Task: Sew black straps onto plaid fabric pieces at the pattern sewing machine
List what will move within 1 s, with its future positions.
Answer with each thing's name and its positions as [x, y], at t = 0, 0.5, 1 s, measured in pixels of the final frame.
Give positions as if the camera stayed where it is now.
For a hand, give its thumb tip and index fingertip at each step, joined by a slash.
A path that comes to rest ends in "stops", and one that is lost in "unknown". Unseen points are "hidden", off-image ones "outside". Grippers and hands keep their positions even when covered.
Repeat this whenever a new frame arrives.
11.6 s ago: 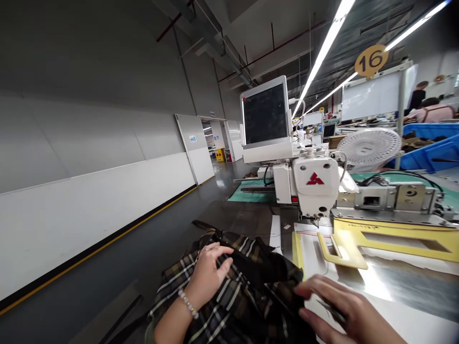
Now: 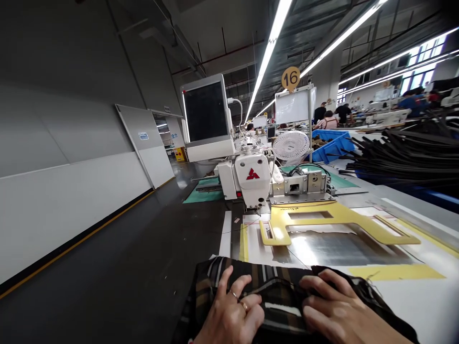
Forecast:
plaid fabric piece with white lining: [276, 306] [276, 307] [326, 313]
left hand: [246, 309]/[257, 321] [247, 299]/[257, 291] [289, 304]/[306, 298]
right hand: [309, 321]/[312, 334] [318, 312]/[301, 304] [358, 282]/[362, 296]

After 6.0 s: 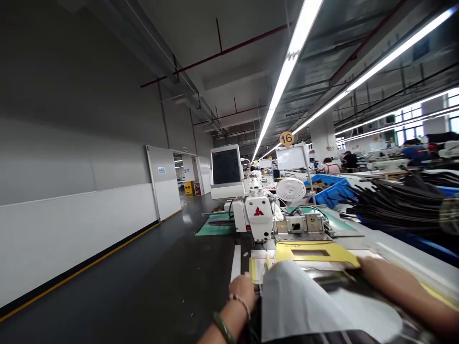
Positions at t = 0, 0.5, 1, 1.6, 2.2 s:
plaid fabric piece with white lining: [316, 308] [341, 314] [332, 295] [315, 298] [324, 285]
left hand: [252, 268]/[246, 264] [270, 274]/[266, 277] [267, 272]/[264, 276] [264, 267]/[261, 272] [263, 260]/[261, 263]
right hand: [352, 252]/[351, 261] [402, 284]/[411, 295] [373, 250]/[371, 254] [295, 278]/[302, 277] [330, 270]/[350, 276]

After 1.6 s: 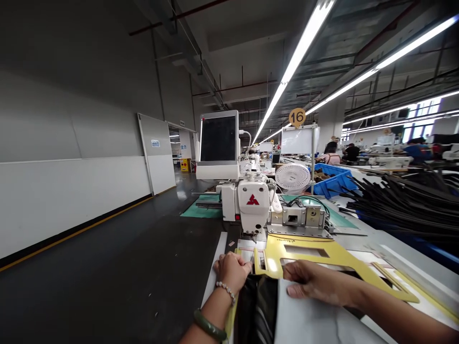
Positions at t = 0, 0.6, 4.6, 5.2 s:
plaid fabric piece with white lining: [308, 315] [320, 298] [340, 294] [356, 296]
left hand: [249, 264]/[245, 269] [249, 254]/[246, 258] [253, 243]/[250, 249] [295, 274]/[288, 259]
right hand: [288, 294]/[296, 290] [336, 287]/[358, 294] [402, 271]/[391, 267] unknown

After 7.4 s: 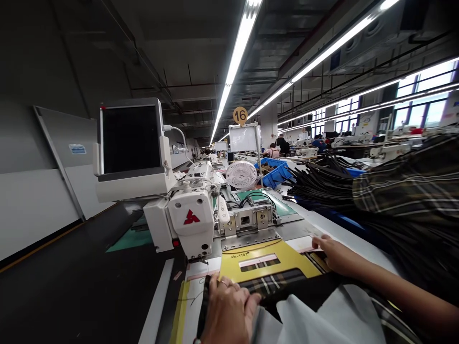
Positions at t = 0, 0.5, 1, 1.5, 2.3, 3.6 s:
plaid fabric piece with white lining: [308, 311] [291, 308] [293, 312] [289, 313] [290, 316] [281, 316]
left hand: [250, 294]/[252, 308] [206, 282]/[201, 284] [201, 277]/[201, 283] [202, 278]/[199, 287] [209, 325]/[219, 296] [198, 310]/[191, 322]
right hand: [329, 258]/[315, 253] [312, 249]/[313, 252] [312, 250]/[316, 252] [311, 248]/[316, 251] [311, 251]/[319, 256] [309, 257]/[319, 253]

